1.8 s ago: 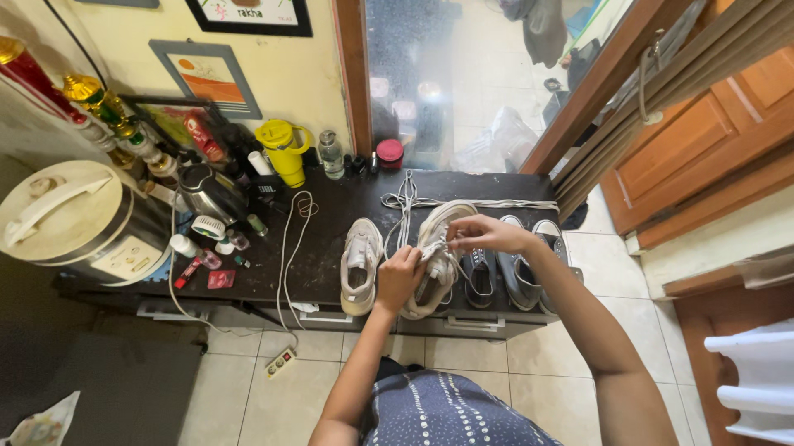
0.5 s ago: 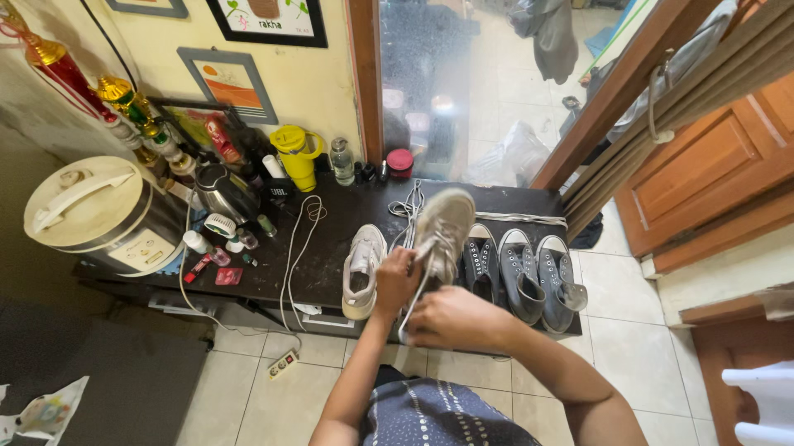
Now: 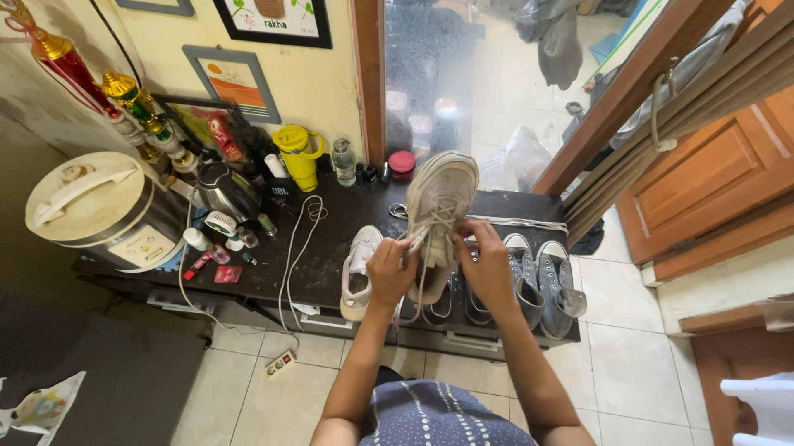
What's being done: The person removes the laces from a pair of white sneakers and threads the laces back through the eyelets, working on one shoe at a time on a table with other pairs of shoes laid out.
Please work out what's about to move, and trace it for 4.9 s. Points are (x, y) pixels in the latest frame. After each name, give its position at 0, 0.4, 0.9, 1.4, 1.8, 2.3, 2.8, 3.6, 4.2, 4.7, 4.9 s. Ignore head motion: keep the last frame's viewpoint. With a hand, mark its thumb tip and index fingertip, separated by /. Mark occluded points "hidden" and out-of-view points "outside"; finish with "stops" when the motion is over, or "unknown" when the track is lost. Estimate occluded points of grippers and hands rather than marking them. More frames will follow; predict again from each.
off-white sneaker: (437, 223) (443, 232) (442, 236) (438, 234) (438, 234) (435, 237) (439, 242) (421, 248) (427, 254) (412, 251) (416, 251)
white shoelace: (438, 223) (454, 227) (450, 229) (448, 237) (448, 234) (446, 231) (452, 234) (442, 239) (452, 238) (444, 232) (430, 237)
left hand: (416, 247)/(411, 241) (424, 260)/(423, 251) (426, 262)/(423, 252) (425, 259)/(425, 246) (415, 252)/(414, 243) (406, 249)/(404, 242) (413, 248)/(410, 246) (396, 255)/(391, 253) (403, 259)/(398, 256) (391, 254)/(387, 251) (396, 255)/(390, 253)
right hand: (454, 236)/(457, 226) (455, 239)/(465, 238) (461, 241)/(463, 237) (451, 233)/(448, 239) (454, 232)/(461, 246) (471, 227)/(462, 242) (478, 231)/(472, 242) (471, 237)/(467, 246) (488, 235)/(476, 232) (488, 230)/(491, 211) (446, 263)/(445, 251)

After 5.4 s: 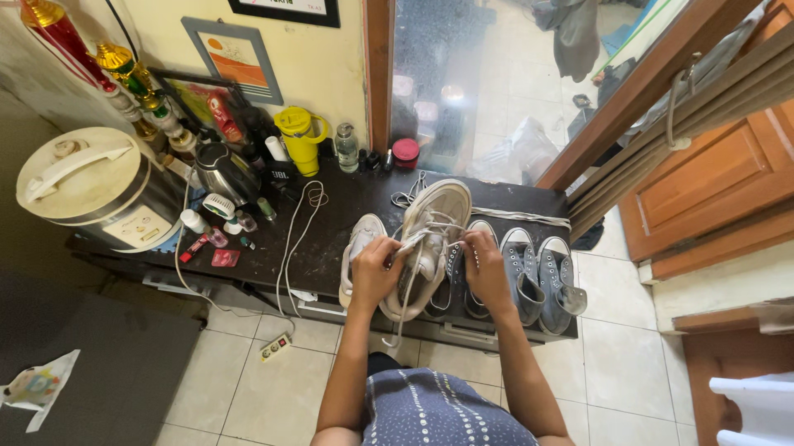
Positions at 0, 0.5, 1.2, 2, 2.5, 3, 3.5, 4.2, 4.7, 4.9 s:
off-white sneaker: (427, 245) (423, 239) (410, 226) (373, 210) (384, 224) (384, 225) (374, 222) (387, 227) (379, 228) (380, 230)
white shoelace: (439, 230) (433, 227) (421, 218) (393, 207) (393, 210) (399, 216) (379, 207) (410, 221) (386, 214) (387, 219)
left hand: (406, 250)/(402, 249) (396, 243)/(394, 242) (389, 234)/(385, 229) (353, 217)/(348, 212) (367, 233)/(366, 224) (369, 231)/(367, 222) (360, 227)/(358, 219) (364, 228)/(362, 222) stops
right hand: (462, 243)/(464, 241) (458, 250)/(459, 249) (432, 246)/(437, 232) (429, 220)/(432, 211) (391, 219)/(394, 213) (410, 224)/(412, 219) (387, 218)/(386, 197) (440, 217)/(440, 215) (383, 220)/(385, 212) (390, 223)/(395, 221)

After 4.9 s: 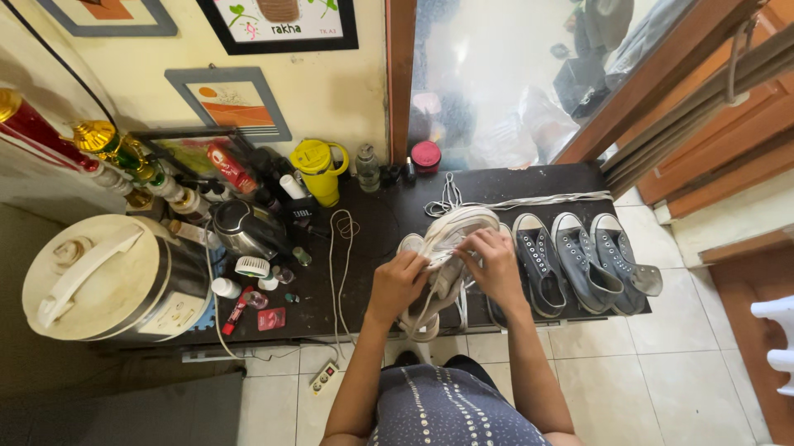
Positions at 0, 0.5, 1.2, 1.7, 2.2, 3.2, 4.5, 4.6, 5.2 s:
off-white sneaker: (447, 263) (478, 268) (509, 275) (534, 289) (528, 297) (540, 306) (512, 285) (506, 274) (510, 257)
white shoelace: (452, 250) (505, 250) (518, 263) (553, 270) (545, 281) (541, 286) (558, 295) (550, 288) (523, 263)
left hand: (429, 271)/(426, 265) (457, 273)/(452, 267) (493, 286)/(490, 280) (508, 302)/(504, 295) (509, 307)/(505, 302) (527, 315)/(522, 308) (492, 303)/(488, 298) (483, 297)/(483, 290) (490, 285)/(490, 281)
right hand: (456, 253)/(462, 250) (543, 233)/(546, 235) (521, 267)/(522, 260) (588, 245)/(593, 245) (554, 283)/(552, 265) (552, 273)/(550, 268) (618, 259)/(609, 252) (625, 277)/(604, 290) (529, 280)/(539, 274)

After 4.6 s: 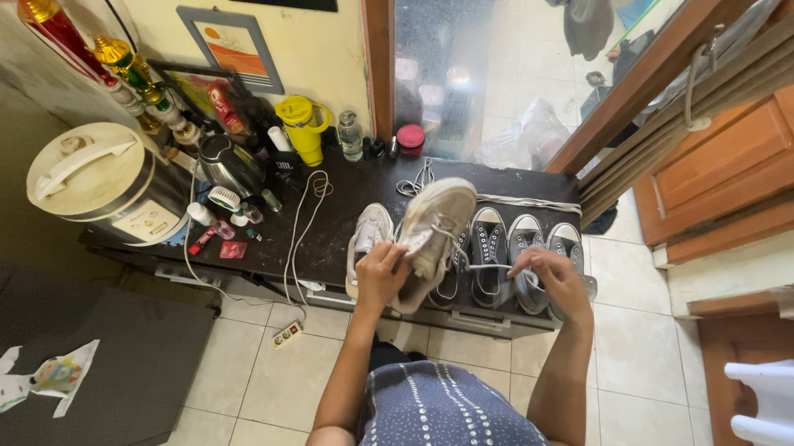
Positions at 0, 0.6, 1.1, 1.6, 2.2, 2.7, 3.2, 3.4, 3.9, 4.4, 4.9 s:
off-white sneaker: (431, 240) (435, 223) (409, 202) (427, 219) (411, 217) (396, 203) (385, 204) (378, 202) (386, 215) (372, 197) (406, 221)
white shoelace: (464, 258) (438, 226) (411, 230) (430, 219) (414, 205) (397, 193) (392, 190) (389, 193) (398, 203) (392, 190) (411, 203)
left hand: (406, 257)/(406, 249) (413, 246)/(411, 240) (393, 232)/(388, 225) (410, 238)/(403, 237) (378, 215)/(373, 220) (372, 203)/(367, 205) (363, 203)/(355, 205) (361, 209)/(353, 205) (358, 201)/(352, 206) (357, 203)/(347, 205) (382, 217)/(376, 218)
right hand: (530, 260)/(512, 270) (441, 243)/(450, 238) (434, 296)/(430, 289) (440, 218)/(440, 204) (422, 220)/(430, 223) (410, 203)/(407, 198) (424, 205)/(414, 217) (399, 207)/(409, 206) (408, 230)/(418, 234) (423, 212)/(433, 196) (413, 220)/(421, 218)

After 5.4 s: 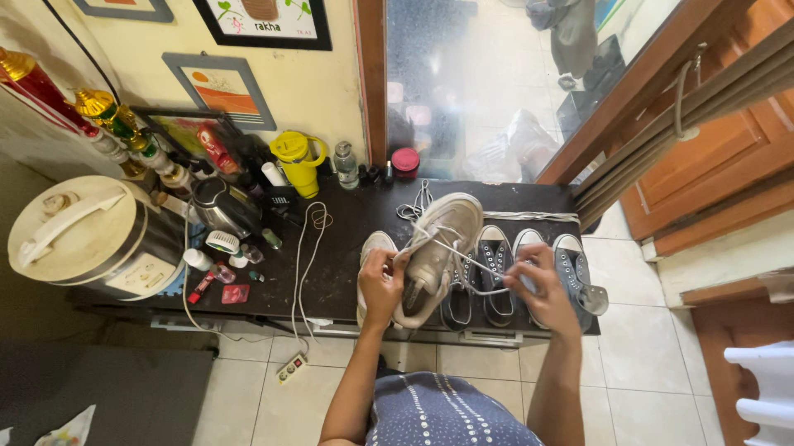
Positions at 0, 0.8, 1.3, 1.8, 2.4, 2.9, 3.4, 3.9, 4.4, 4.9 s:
off-white sneaker: (435, 256) (466, 271) (467, 281) (470, 283) (428, 253) (439, 258) (445, 257) (453, 257) (458, 258) (465, 260)
white shoelace: (453, 249) (474, 261) (473, 264) (475, 266) (453, 258) (452, 246) (448, 239) (460, 240) (466, 249) (471, 247)
left hand: (407, 253)/(399, 259) (447, 288)/(441, 285) (440, 288)/(437, 290) (445, 284)/(440, 289) (409, 268)/(403, 272) (420, 274)/(414, 275) (432, 277)/(423, 279) (443, 271)/(440, 243) (464, 260)/(456, 247) (465, 264)/(451, 262)
right hand: (504, 284)/(509, 281) (477, 269)/(483, 262) (477, 282)/(481, 275) (478, 287)/(481, 281) (508, 286)/(511, 288) (480, 264)/(480, 254) (468, 264)/(477, 259) (472, 264)/(485, 258) (481, 264)/(491, 257) (491, 261)/(502, 257)

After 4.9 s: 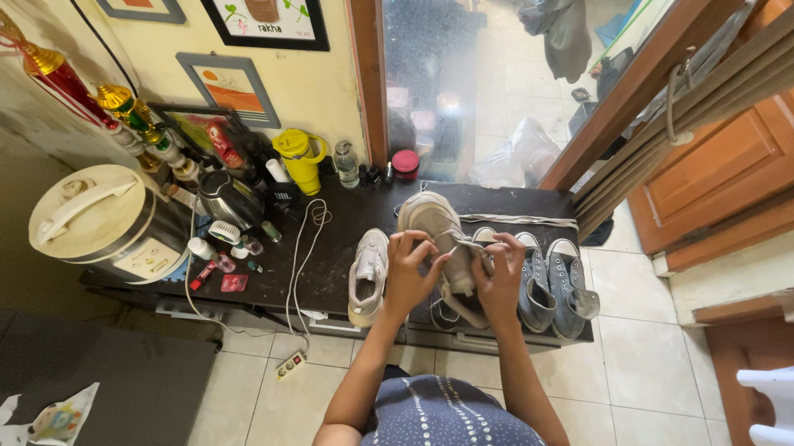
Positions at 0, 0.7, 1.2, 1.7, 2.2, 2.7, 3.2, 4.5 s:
off-white sneaker: (449, 254) (455, 258) (456, 260) (459, 257) (463, 262) (481, 255) (466, 259) (463, 261)
white shoelace: (454, 240) (451, 250) (455, 254) (450, 248) (458, 249) (438, 250) (467, 250) (469, 247)
left hand: (447, 257)/(433, 255) (438, 268)/(430, 270) (440, 272)/(437, 275) (447, 261)/(437, 240) (457, 261)/(449, 258) (412, 263)/(403, 253) (464, 259)/(455, 259) (467, 259)/(462, 258)
right hand: (475, 256)/(484, 251) (484, 257)/(496, 260) (489, 260)/(501, 262) (480, 262)/(491, 266) (486, 263)/(495, 266) (501, 258)/(512, 264) (488, 264)/(499, 269) (483, 269)/(494, 275)

